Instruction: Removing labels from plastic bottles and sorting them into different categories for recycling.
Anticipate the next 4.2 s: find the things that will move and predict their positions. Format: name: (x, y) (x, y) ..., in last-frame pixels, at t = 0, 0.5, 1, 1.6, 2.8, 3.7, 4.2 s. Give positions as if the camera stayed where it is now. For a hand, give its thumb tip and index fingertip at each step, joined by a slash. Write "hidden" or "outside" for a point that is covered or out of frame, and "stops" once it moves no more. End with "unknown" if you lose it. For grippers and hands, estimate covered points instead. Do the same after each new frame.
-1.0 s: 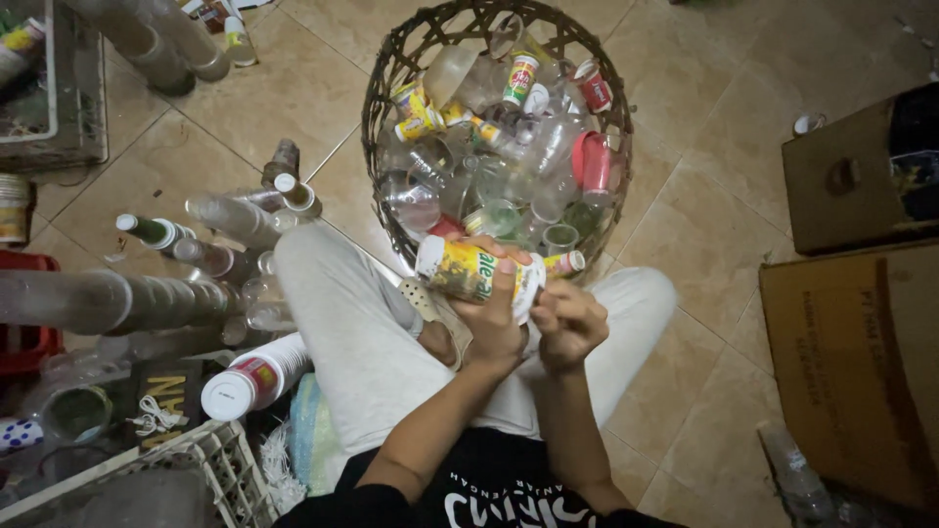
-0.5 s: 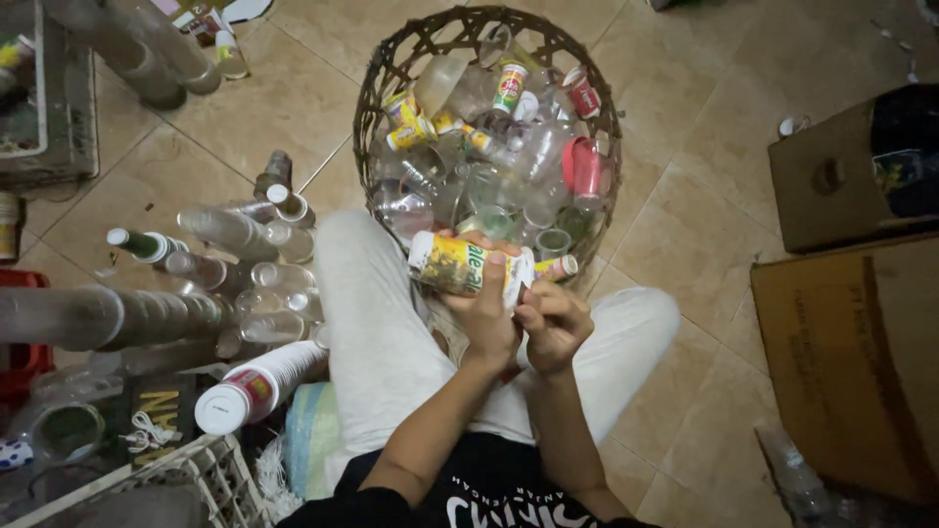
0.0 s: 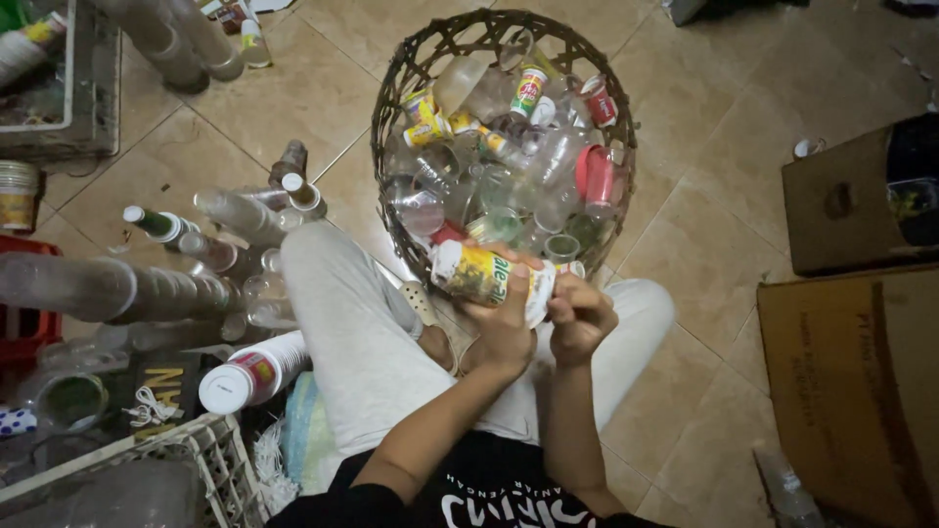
yellow Ale-ale plastic cup: (491, 279) (500, 266) (477, 288) (321, 228) (268, 195) (295, 199) (341, 231)
red utility knife: hidden hidden (548, 343) (525, 325) (513, 297) (518, 292) (532, 281)
left hand: (520, 265)/(478, 238) (528, 258)/(505, 236) (512, 281)/(461, 241) (325, 228)/(293, 223) (285, 190)/(252, 194) (309, 202)/(292, 189) (350, 221)/(338, 203)
right hand: (549, 306)/(556, 309) (569, 310)/(570, 311) (549, 318)/(583, 302) (518, 285)/(538, 267) (497, 261)/(509, 248) (500, 256)/(509, 246) (510, 253)/(520, 242)

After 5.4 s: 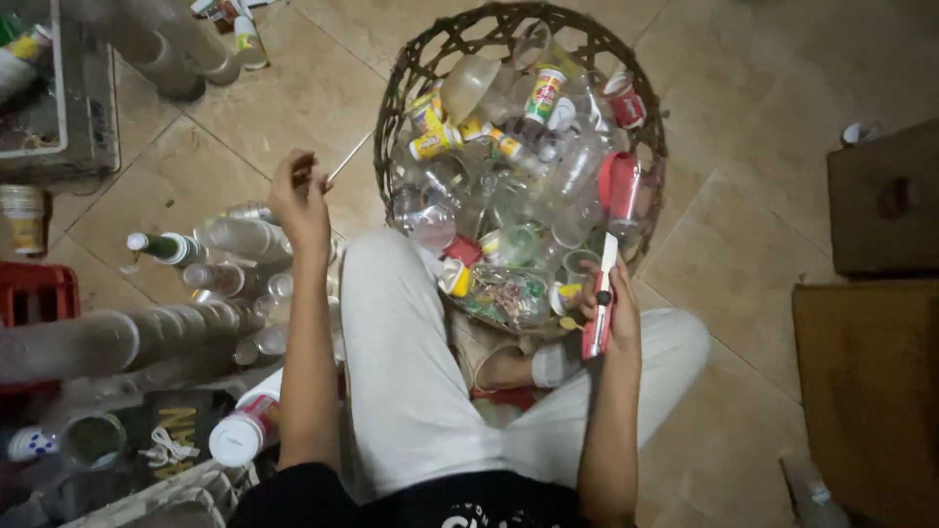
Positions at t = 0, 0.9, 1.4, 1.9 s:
red utility knife: (600, 301) (630, 328) (606, 290) (655, 311)
small yellow and pink cup: (568, 298) (568, 298) (574, 299) (593, 258)
left hand: (327, 180)/(320, 157) (488, 251)/(481, 243) (485, 251)/(478, 239) (496, 275)/(488, 247)
right hand: (616, 270)/(610, 245) (638, 293)/(641, 278) (592, 294)/(613, 258) (627, 294)/(662, 260)

